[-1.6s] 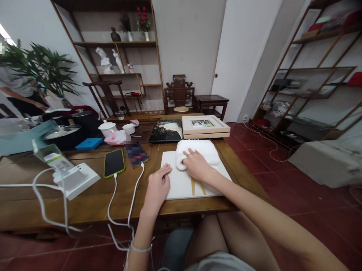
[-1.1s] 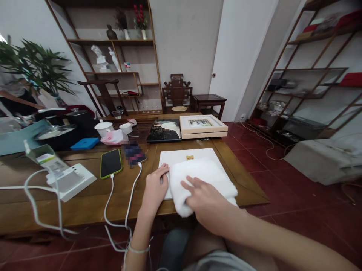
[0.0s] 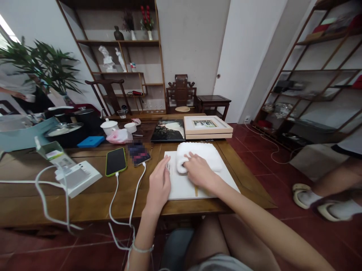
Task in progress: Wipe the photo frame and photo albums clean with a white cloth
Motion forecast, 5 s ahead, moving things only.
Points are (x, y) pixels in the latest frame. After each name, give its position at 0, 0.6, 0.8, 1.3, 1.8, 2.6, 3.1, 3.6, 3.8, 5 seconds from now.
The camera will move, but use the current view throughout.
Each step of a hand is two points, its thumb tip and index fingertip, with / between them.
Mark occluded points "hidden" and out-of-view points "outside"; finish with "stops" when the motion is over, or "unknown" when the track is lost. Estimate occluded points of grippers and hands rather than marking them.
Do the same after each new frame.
white folded cloth: (199, 157) (205, 163) (189, 151) (213, 149) (238, 183) (246, 197) (219, 150) (243, 192) (226, 164) (213, 157)
left hand: (167, 169)/(171, 159) (172, 170)/(176, 168) (172, 171)/(177, 170) (172, 171)/(176, 170) (175, 173)/(177, 169) stops
right hand: (190, 169)/(185, 169) (202, 175)/(196, 179) (187, 161)/(183, 164) (211, 156)/(204, 159) (238, 201)/(220, 199) (254, 221)/(235, 221) (220, 158)/(209, 159) (254, 214)/(235, 217) (231, 179)/(217, 180) (211, 174)/(199, 171)

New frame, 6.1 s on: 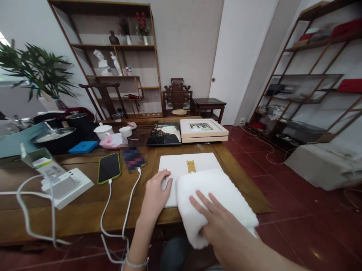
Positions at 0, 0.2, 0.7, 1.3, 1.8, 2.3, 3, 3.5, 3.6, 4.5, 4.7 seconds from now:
white folded cloth: (214, 202) (219, 175) (196, 168) (190, 159) (203, 188) (183, 167) (176, 155) (214, 154) (217, 157) (214, 156) (233, 186)
left hand: (170, 179)/(172, 174) (170, 179)/(172, 175) (169, 177)/(172, 174) (168, 177)/(172, 176) (166, 178)/(171, 175) (157, 173)/(161, 161) (169, 176)/(175, 174) (171, 179)/(173, 172) stops
right hand: (209, 235)/(198, 232) (219, 196)/(203, 190) (185, 189)/(181, 186) (180, 172)/(177, 170) (205, 211)/(192, 212) (175, 187)/(171, 186) (172, 167)/(168, 168) (217, 164)/(205, 166) (223, 172)/(208, 172) (218, 168)/(206, 170) (241, 210)/(220, 208)

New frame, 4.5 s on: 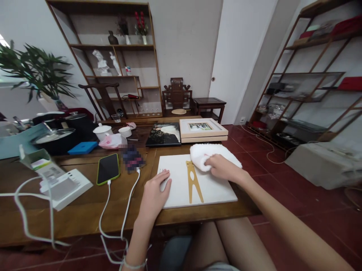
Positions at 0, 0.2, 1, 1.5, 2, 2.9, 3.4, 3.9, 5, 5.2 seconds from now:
white folded cloth: (214, 156) (233, 187) (218, 164) (219, 164) (215, 189) (210, 189) (199, 156) (210, 190) (192, 159) (192, 165)
right hand: (217, 169)/(206, 171) (241, 211)/(220, 209) (223, 181)/(207, 180) (221, 180)/(206, 178) (218, 218)/(202, 217) (206, 221)/(195, 215) (195, 172)/(187, 170) (202, 215)/(194, 211) (187, 172)/(181, 175) (183, 183)/(178, 182)

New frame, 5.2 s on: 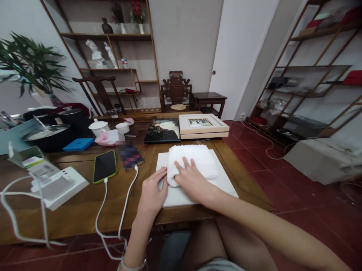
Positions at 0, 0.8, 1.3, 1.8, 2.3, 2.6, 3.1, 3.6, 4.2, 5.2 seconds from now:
white folded cloth: (192, 163) (185, 163) (196, 161) (195, 151) (236, 188) (225, 171) (226, 169) (218, 160) (245, 204) (227, 184)
left hand: (166, 177)/(171, 171) (156, 171)/(162, 161) (165, 175)/(168, 169) (166, 177)/(170, 172) stops
right hand: (182, 181)/(177, 180) (171, 185)/(169, 182) (187, 177)/(182, 178) (191, 160)/(185, 162) (238, 205)/(220, 207) (233, 190)/(218, 193) (232, 186)/(219, 191) (222, 177)/(210, 178) (253, 230)/(235, 238) (247, 208)/(230, 214)

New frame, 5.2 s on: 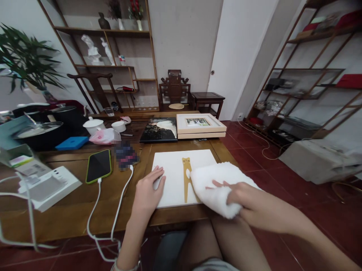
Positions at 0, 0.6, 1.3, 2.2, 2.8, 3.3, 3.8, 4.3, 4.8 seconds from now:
white folded cloth: (223, 185) (205, 172) (198, 151) (189, 151) (197, 173) (179, 176) (191, 154) (223, 165) (226, 166)
left hand: (165, 177)/(167, 172) (164, 177)/(167, 172) (164, 177)/(166, 172) (164, 176)/(166, 171) (162, 177)/(166, 172) (147, 172)/(151, 164) (158, 175)/(159, 169) (157, 175)/(154, 166) (156, 172)/(152, 159)
right hand: (243, 209)/(226, 216) (202, 197)/(188, 194) (195, 163)/(186, 166) (183, 162)/(177, 163) (198, 194)/(187, 195) (169, 203)/(167, 202) (188, 171)/(180, 171) (228, 186)/(219, 189) (231, 190)/(222, 193)

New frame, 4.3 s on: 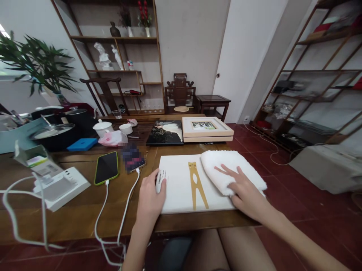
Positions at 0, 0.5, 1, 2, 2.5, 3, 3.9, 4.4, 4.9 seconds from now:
white folded cloth: (231, 171) (234, 172) (214, 189) (226, 176) (238, 145) (228, 168) stops
white photo album with wedding portrait cover: (196, 182) (196, 177) (186, 195) (157, 175) (153, 187) (154, 186) (156, 182) (160, 182) hidden
left hand: (163, 179)/(160, 170) (163, 176)/(158, 162) (142, 204)/(142, 165) (138, 191)/(130, 170) (131, 203)/(118, 184) unknown
right hand: (236, 193)/(227, 196) (239, 197)/(230, 201) (220, 215)/(209, 191) (228, 167)/(226, 165) (242, 163)/(242, 168) (212, 179)/(204, 170) (197, 192)/(190, 178) (166, 145)/(164, 137) (160, 145)/(160, 140)

